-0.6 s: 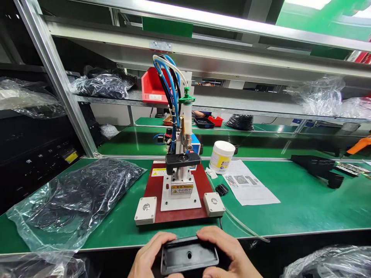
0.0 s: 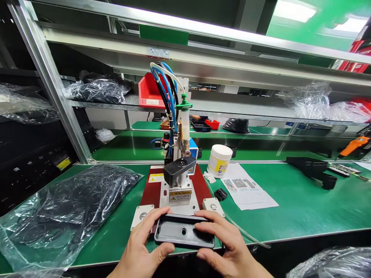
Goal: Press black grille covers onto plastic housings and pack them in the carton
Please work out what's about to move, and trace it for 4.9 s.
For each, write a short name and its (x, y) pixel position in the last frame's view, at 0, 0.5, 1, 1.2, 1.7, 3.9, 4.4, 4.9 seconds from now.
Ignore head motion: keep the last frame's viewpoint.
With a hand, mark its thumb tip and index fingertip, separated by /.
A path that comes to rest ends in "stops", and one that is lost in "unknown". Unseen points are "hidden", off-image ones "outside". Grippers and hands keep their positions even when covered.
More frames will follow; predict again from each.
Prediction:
black plastic housing: (184, 232) (184, 219) (181, 162) (182, 161) (181, 159) hidden hidden hidden
left hand: (171, 245)/(168, 209) (171, 230)/(170, 199) (173, 154)/(176, 151) (170, 151)/(175, 153) (169, 154)/(176, 153) (142, 150)/(139, 148) unknown
right hand: (201, 256)/(197, 229) (198, 236)/(195, 218) (190, 164)/(188, 164) stops

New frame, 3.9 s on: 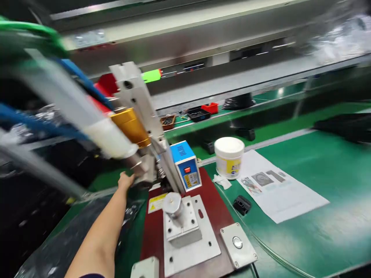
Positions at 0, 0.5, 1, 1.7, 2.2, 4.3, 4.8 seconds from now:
black ribbed grille cover: hidden hidden outside outside (173, 199) (171, 202) (177, 205)

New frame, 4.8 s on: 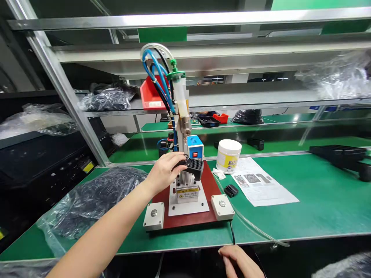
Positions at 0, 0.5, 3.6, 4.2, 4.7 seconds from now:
black plastic housing: hidden hidden (359, 249) (195, 254) (192, 250)
left hand: (185, 166)/(186, 160) (191, 174)/(194, 159) unknown

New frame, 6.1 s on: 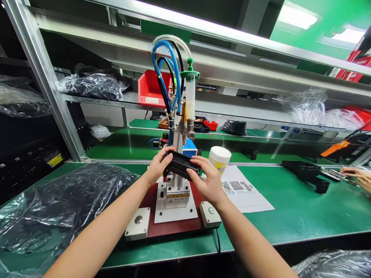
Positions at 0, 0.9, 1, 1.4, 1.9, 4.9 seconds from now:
left hand: (172, 154)/(175, 151) (168, 153)/(176, 152) (168, 153)/(176, 153) (169, 154)/(175, 153) (169, 151)/(175, 150) outside
right hand: (190, 169)/(189, 163) (186, 168)/(187, 170) (186, 169)/(186, 171) (187, 173)/(193, 153) (184, 170)/(190, 162) (163, 249)/(169, 247)

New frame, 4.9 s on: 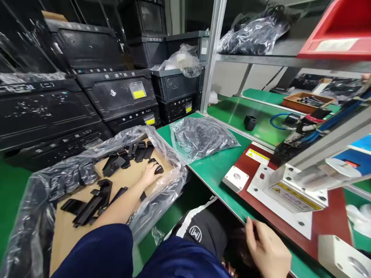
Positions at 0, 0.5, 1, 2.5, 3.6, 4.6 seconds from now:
black ribbed grille cover: (156, 166) (195, 164) (293, 225) (347, 179) (341, 171) (338, 175)
left hand: (161, 169)/(158, 166) (190, 186)/(190, 175) (296, 209)/(297, 187) (343, 150)/(336, 154) (323, 143)/(332, 149) (189, 147)/(188, 146)
right hand: (247, 219)/(252, 224) (235, 225)/(224, 205) (330, 267)/(314, 227) outside outside outside

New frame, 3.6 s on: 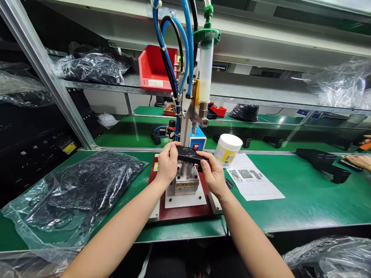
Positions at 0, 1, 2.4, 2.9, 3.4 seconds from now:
black ribbed grille cover: (191, 155) (192, 157) (192, 157) (192, 157) (197, 161)
left hand: (174, 146)/(181, 146) (68, 219)/(68, 216) (43, 228)/(41, 220) (186, 151)/(192, 147) (194, 160)/(198, 153)
right hand: (202, 161)/(197, 154) (258, 209)/(256, 204) unknown

